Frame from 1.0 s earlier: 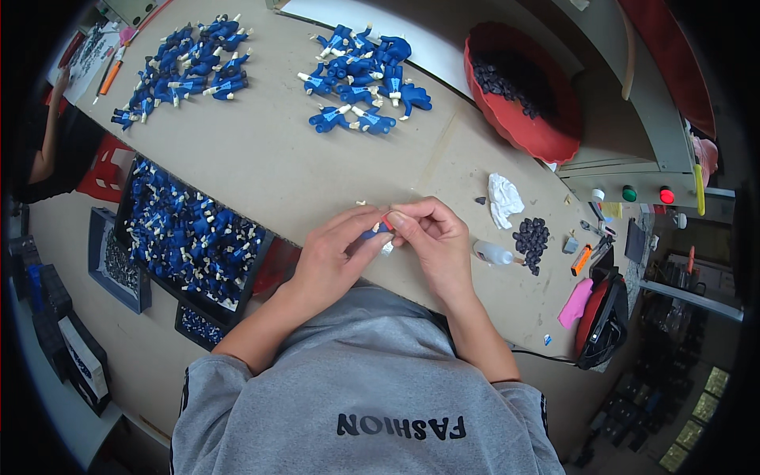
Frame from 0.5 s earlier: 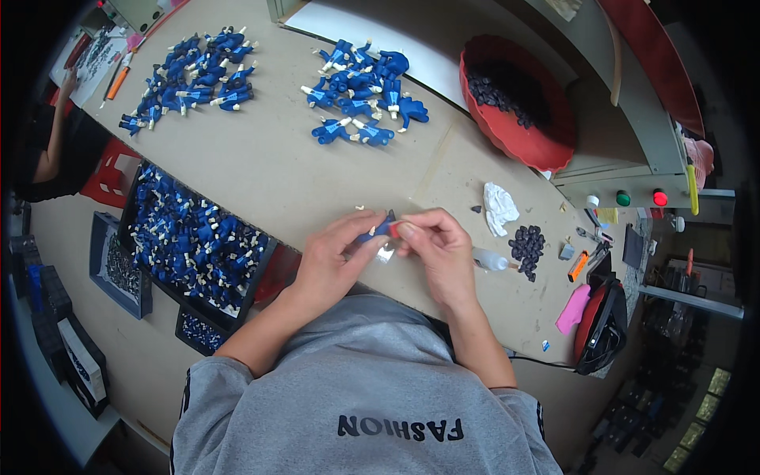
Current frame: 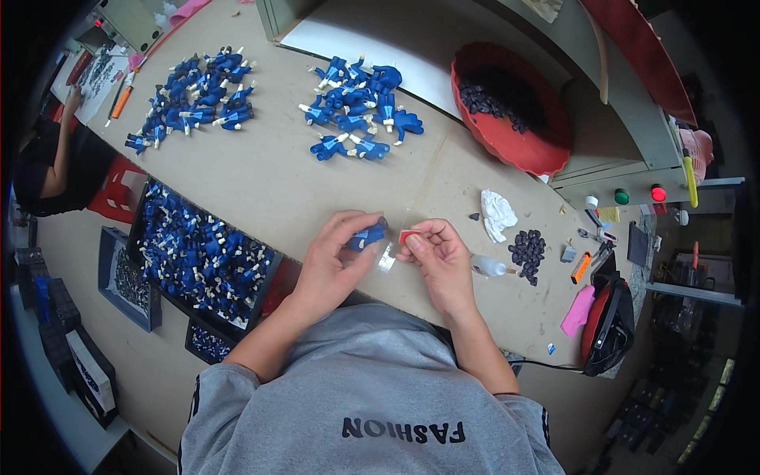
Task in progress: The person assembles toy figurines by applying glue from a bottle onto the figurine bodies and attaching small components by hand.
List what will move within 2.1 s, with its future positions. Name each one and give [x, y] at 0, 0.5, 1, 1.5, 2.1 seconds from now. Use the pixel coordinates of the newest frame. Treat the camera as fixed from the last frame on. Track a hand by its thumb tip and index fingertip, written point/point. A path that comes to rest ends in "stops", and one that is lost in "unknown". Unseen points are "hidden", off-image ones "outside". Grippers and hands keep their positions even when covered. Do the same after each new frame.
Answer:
small red pad: [407, 237] [405, 234] [389, 229] [388, 231] [376, 224]
right hand: [414, 236]/[414, 231] [408, 235]/[405, 225] [399, 233]/[398, 229] [395, 234]/[397, 230] [387, 226]/[391, 223]

